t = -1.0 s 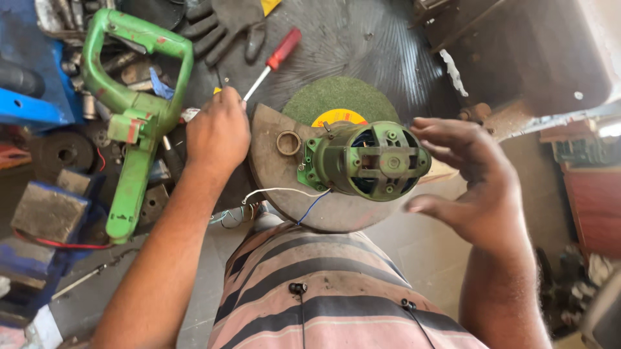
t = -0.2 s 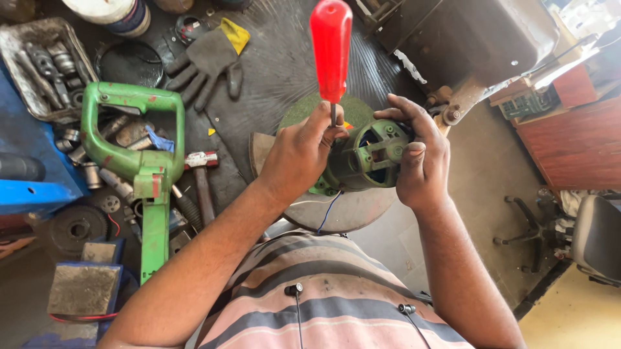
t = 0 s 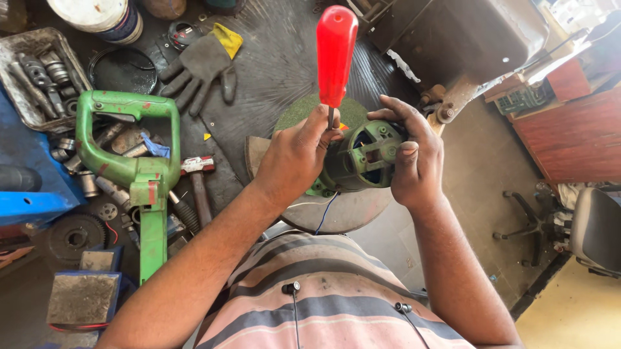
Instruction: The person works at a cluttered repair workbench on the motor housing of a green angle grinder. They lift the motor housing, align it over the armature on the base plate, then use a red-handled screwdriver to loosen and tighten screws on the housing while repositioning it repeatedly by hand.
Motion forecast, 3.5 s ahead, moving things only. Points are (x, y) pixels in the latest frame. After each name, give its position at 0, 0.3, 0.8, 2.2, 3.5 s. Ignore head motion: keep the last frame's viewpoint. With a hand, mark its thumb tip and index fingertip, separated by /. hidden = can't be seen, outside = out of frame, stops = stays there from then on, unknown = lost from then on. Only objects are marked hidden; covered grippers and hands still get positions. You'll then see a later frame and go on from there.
red-handled screwdriver: (332, 103) (349, 109) (345, 118) (381, 104) hidden
left hand: (334, 131)/(331, 110) (337, 137)/(340, 115) (339, 138)/(340, 116) (332, 137)/(341, 121) (366, 202)/(359, 191)
right hand: (409, 146)/(388, 97) (411, 144)/(387, 98) (415, 144)/(386, 99) (360, 137)/(373, 104) (384, 136)/(381, 114)

